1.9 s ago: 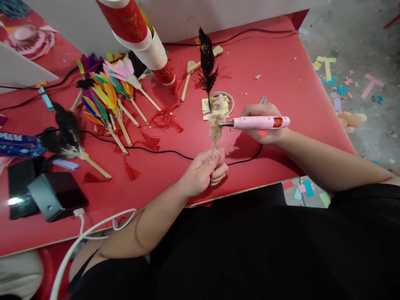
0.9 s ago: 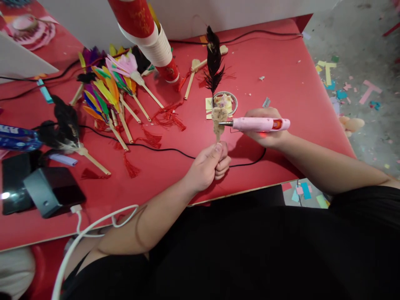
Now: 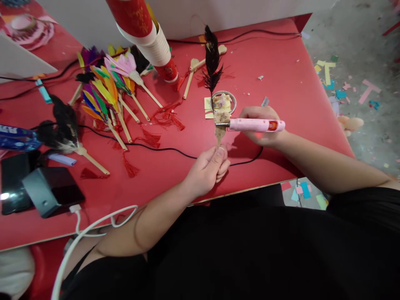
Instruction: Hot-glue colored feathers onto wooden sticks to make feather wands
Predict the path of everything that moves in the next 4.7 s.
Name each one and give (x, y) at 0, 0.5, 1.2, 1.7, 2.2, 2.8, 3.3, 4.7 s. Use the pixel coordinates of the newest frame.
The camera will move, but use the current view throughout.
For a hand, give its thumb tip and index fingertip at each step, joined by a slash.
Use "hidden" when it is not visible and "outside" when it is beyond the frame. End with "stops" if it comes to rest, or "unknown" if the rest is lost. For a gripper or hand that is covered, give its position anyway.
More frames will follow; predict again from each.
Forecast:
left hand: (230, 145)/(220, 165) (230, 146)/(220, 164) (227, 146)/(220, 165) (229, 145)/(221, 164) (227, 142)/(220, 161) (226, 142)/(221, 160) (225, 142)/(221, 159) (225, 144)/(225, 158)

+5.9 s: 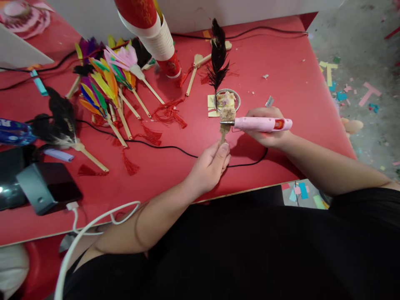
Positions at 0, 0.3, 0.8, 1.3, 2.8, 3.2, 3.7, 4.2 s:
pink hot glue gun: (260, 124) (259, 123) (260, 122) (270, 127) (265, 134) (266, 133) (267, 131) (268, 139)
left hand: (233, 140)/(224, 158) (231, 141)/(225, 158) (233, 142)/(225, 161) (227, 132)/(221, 153) (234, 146)/(222, 166) (234, 145)/(221, 165) (233, 143)/(221, 163) (231, 140)/(223, 158)
right hand: (239, 129)/(240, 132) (238, 126)/(238, 129) (237, 126)/(241, 127) (246, 131)/(251, 132) (245, 136)/(248, 136) (247, 131)/(249, 132) (248, 131)/(250, 132) (250, 137)/(252, 136)

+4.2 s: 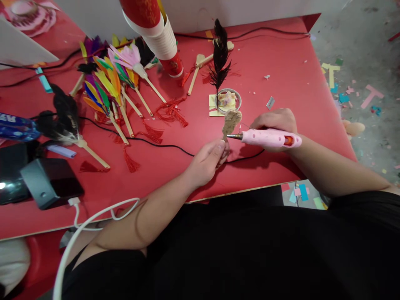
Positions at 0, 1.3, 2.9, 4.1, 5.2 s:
pink hot glue gun: (268, 138) (275, 98) hidden (214, 133) (210, 137)
wooden stick with wide flat head: (225, 137) (221, 128) (183, 136) (179, 140) (181, 143)
left hand: (230, 139)/(223, 157) (212, 135)/(214, 131) (147, 75)/(171, 97) (153, 88)/(153, 112) (153, 95)/(152, 115)
right hand: (250, 137)/(252, 136) (252, 112)/(254, 116) unknown

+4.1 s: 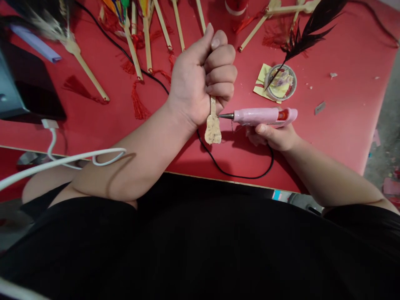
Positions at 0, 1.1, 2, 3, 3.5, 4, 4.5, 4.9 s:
pink hot glue gun: (261, 116) (257, 119) (257, 122) (255, 128) (259, 125) (256, 126) stops
left hand: (217, 11)/(204, 50) (210, 24)/(200, 54) (209, 24)/(195, 53) (210, 25)/(193, 54) (206, 18)/(196, 51) (207, 20)/(196, 53) (209, 8)/(192, 48) (209, 13)/(193, 47)
right hand: (255, 128)/(233, 124) (248, 133)/(232, 130) (248, 137)/(229, 135) (250, 146)/(229, 137) (258, 146)/(244, 137) (240, 144)/(236, 140) (246, 150)/(245, 145) (241, 151)/(238, 146)

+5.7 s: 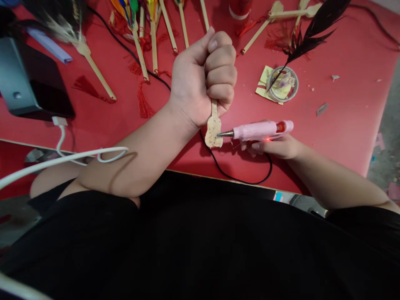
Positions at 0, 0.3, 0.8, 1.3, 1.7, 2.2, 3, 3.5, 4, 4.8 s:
left hand: (219, 21)/(203, 53) outside/(226, 25) (214, 22)/(200, 50) (212, 23)/(195, 50) (207, 16)/(192, 48) (205, 9)/(187, 47) outside/(189, 47) (195, 8)/(201, 34) outside/(192, 44) (206, 14)/(186, 43)
right hand: (249, 150)/(243, 148) (248, 149)/(242, 146) (239, 151)/(234, 144) (237, 149)/(232, 144) (236, 151)/(235, 147) (236, 149)/(237, 150) (237, 149)/(231, 147) (237, 150)/(230, 148) (238, 150)/(230, 147) (238, 151)/(233, 150)

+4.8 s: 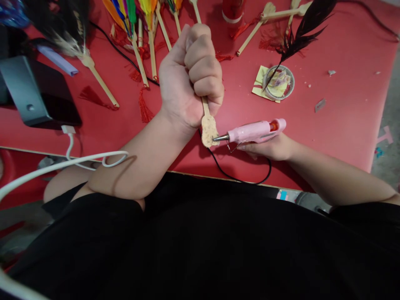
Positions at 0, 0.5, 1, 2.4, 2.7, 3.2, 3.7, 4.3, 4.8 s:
pink hot glue gun: (252, 132) (253, 132) (252, 132) (252, 128) (253, 129) (254, 130) (260, 125) (255, 125) (256, 122)
left hand: (198, 21)/(180, 49) (197, 27)/(179, 50) (196, 27)/(179, 51) (190, 23)/(198, 63) (185, 14)/(202, 60) (202, 39)/(189, 57) (173, 25)/(192, 54) (159, 1)/(182, 48) outside/(193, 54)
right hand: (236, 149)/(232, 150) (236, 150)/(227, 146) (235, 151)/(228, 148) (235, 146)/(230, 145) (237, 148)/(229, 144) (237, 150)/(228, 144) (242, 145)/(233, 142) (237, 142)/(230, 139) (237, 139)/(233, 136)

